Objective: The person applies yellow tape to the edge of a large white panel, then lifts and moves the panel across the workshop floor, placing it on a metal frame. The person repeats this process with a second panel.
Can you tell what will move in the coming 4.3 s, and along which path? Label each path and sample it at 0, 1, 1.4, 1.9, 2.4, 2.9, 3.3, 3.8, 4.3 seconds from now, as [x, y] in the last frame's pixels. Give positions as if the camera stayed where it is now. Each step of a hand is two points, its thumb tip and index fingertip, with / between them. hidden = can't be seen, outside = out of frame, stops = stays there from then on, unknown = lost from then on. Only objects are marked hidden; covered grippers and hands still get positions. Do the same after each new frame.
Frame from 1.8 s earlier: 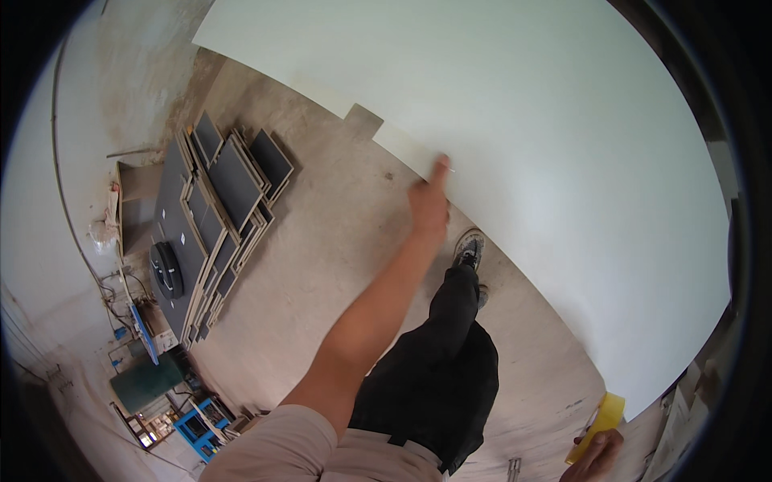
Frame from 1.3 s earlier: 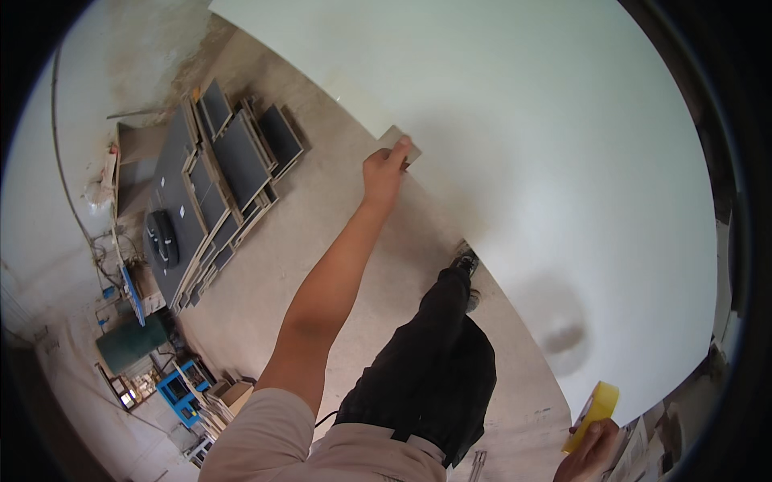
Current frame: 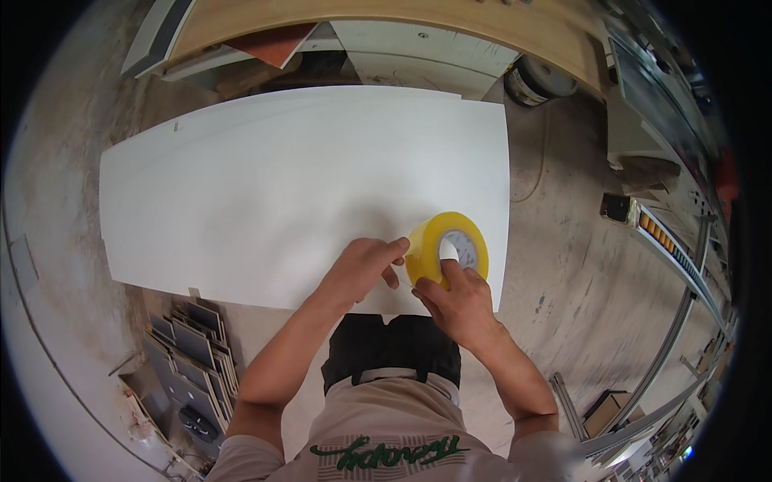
yellow tape roll: [448, 249] [458, 268] [459, 271] [459, 272] [461, 271] [463, 260] [495, 50] outside outside
left hand: [404, 240]/[396, 269] [397, 292]/[394, 294] [400, 293]/[395, 293] [408, 290]/[413, 296] [396, 274]/[396, 285] [390, 274]/[390, 263] [305, 256]/[307, 259] [331, 359]/[329, 366] [335, 367]/[335, 375]
right hand: [421, 293]/[421, 287] [438, 302]/[446, 299] [440, 303]/[447, 300] [438, 304]/[445, 299] [440, 301]/[447, 296] [437, 297]/[441, 289] [476, 76]/[466, 34] outside outside

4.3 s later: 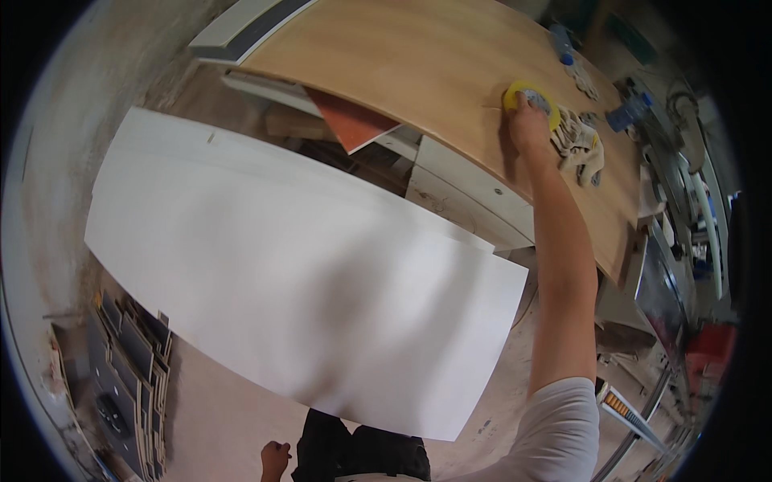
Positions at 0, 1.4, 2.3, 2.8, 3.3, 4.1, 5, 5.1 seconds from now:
yellow tape roll: [531, 105] [569, 125] stops
large white notched panel: [296, 265] [287, 275] [273, 318] [274, 289] [338, 257] [363, 254] [452, 301] [451, 302]
left hand: [286, 445]/[283, 452] [210, 346]/[217, 362] [108, 394]/[119, 403] [78, 364]/[92, 368] [169, 304]/[186, 310] [220, 341]/[247, 331] [293, 383]/[303, 379] [299, 378]/[312, 370]
right hand: [512, 109]/[514, 94] [469, 422]/[473, 428] outside [543, 476]/[547, 462] [551, 477]/[557, 462] [585, 466]/[585, 456] [621, 434]/[613, 431] [628, 424]/[620, 425]

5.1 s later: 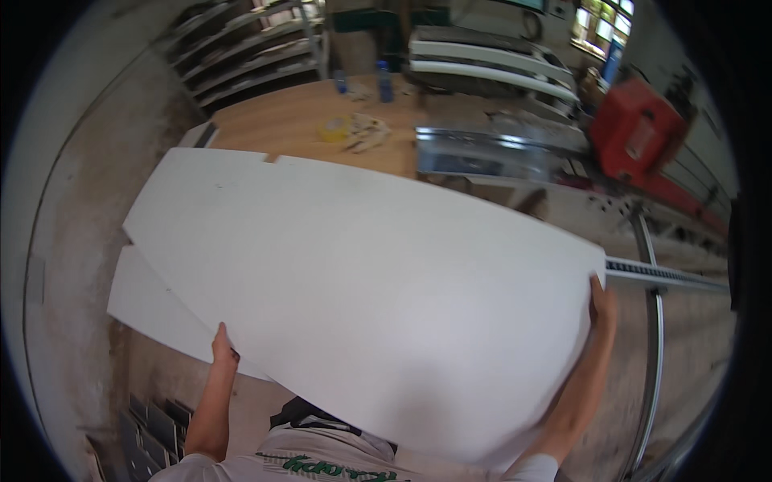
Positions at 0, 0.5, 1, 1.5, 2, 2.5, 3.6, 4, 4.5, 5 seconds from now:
large white notched panel: [362, 289] [403, 246] [438, 204] [435, 205] [473, 202] [522, 212] [565, 218] [523, 196] [550, 186] [595, 207]
left hand: [221, 318]/[233, 321] [237, 296]/[251, 298] [289, 296]/[299, 306] [228, 279]/[235, 280] [228, 299]/[239, 297] [261, 307]/[268, 311] [429, 302]/[437, 314] [289, 301]/[298, 300] [366, 312]/[367, 311] [467, 310]/[478, 327]
right hand: [594, 277]/[596, 290] [595, 333]/[591, 348] [567, 334]/[565, 341] [564, 314]/[568, 314] [581, 314]/[579, 319] [618, 302]/[610, 309] [634, 293]/[627, 298] [578, 301]/[580, 301] [624, 300]/[616, 303] [620, 299]/[618, 300]

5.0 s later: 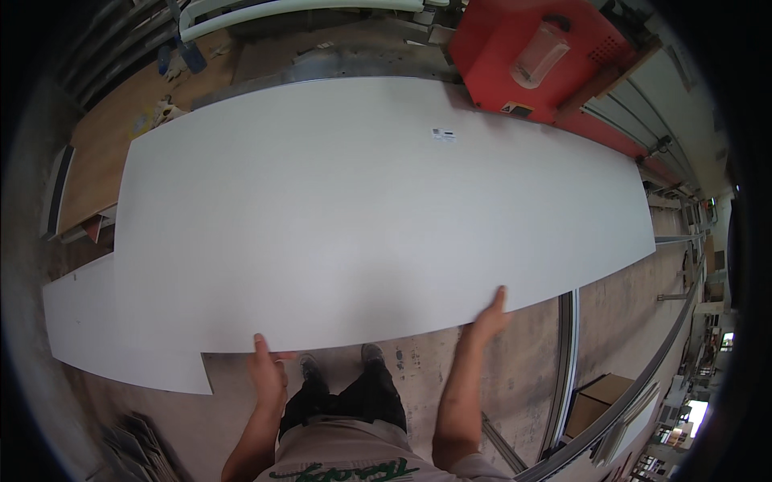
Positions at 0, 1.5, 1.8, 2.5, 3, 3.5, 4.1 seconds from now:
large white notched panel: [386, 205] [519, 262] [543, 233] [592, 211] [605, 229] hidden hidden
left hand: [257, 333]/[281, 345] [347, 324]/[347, 348] [273, 340]/[272, 358] [315, 367]/[315, 383] [247, 398]/[255, 409] [160, 414]/[169, 420] [104, 372]/[116, 380]
right hand: [504, 287]/[503, 284] [398, 298]/[414, 297] [452, 290]/[459, 290] [549, 266]/[541, 265] [416, 321]/[413, 330] [240, 300]/[249, 302] [126, 295]/[123, 283]

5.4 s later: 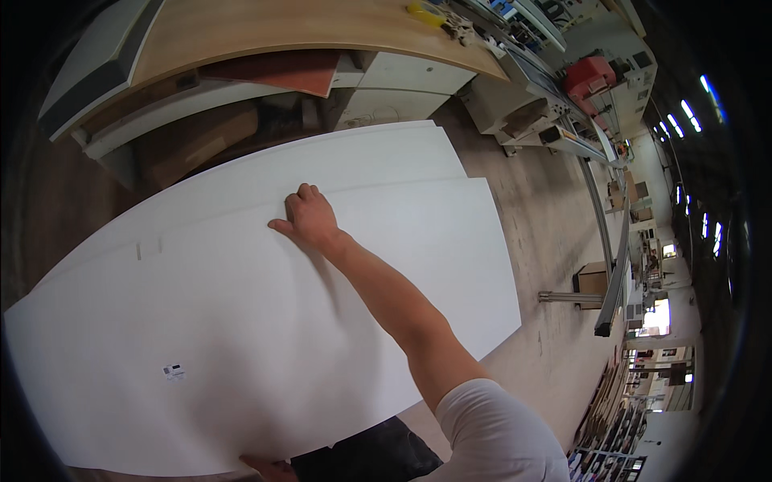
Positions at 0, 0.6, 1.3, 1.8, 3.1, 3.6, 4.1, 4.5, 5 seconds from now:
yellow tape roll: [426, 13] [426, 13] [426, 13] [426, 13] [426, 13] [426, 13] [428, 16] [401, 70] [319, 422]
large white notched panel: [277, 325] [270, 366] [186, 343] [105, 339] [205, 325] [254, 310] stops
left hand: [240, 455]/[254, 443] [235, 460]/[245, 447] [246, 468]/[279, 462] [159, 406]/[198, 392] [210, 472]/outside [290, 423]/[307, 422] [381, 421]/[380, 426] [373, 221]/[351, 221] [315, 444]/[311, 450]
right hand: [276, 227]/[294, 213] [295, 276]/[318, 269] [345, 189]/[382, 183] unknown

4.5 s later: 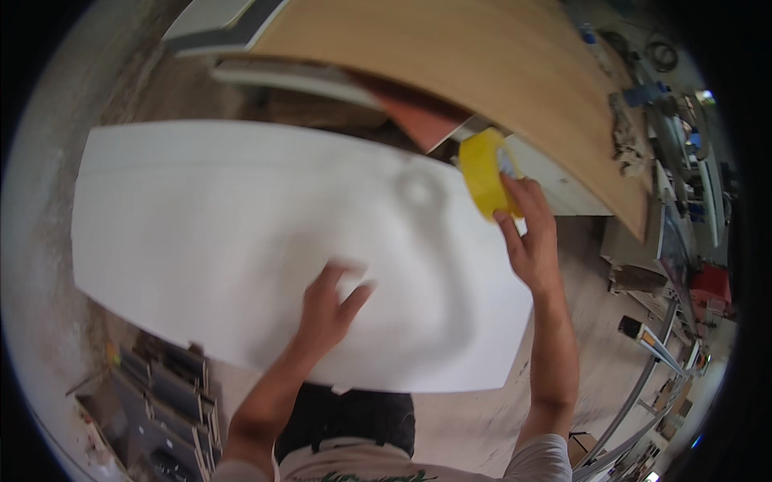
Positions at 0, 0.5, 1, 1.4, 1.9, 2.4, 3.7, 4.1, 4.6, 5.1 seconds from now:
yellow tape roll: [491, 174] [209, 373] [201, 378] [169, 357] [167, 356] [167, 357] [167, 355] [166, 356] [171, 356] [246, 376]
left hand: [364, 292]/[351, 278] [218, 378]/[217, 379] [179, 357]/[178, 357] [166, 326]/[164, 329] [167, 326]/[166, 330] [169, 326]/[167, 327] [169, 326]/[167, 329] [168, 323]/[164, 327] [164, 303]/[162, 308] [161, 305]/[161, 306]
right hand: [503, 213]/[506, 180] [248, 388]/[232, 358] [229, 389]/[220, 364] [190, 356]/[192, 338] [186, 354]/[191, 337] [186, 354]/[191, 337] [186, 354]/[191, 337] [184, 353]/[191, 336] [190, 359]/[194, 338] [265, 378]/[269, 363]

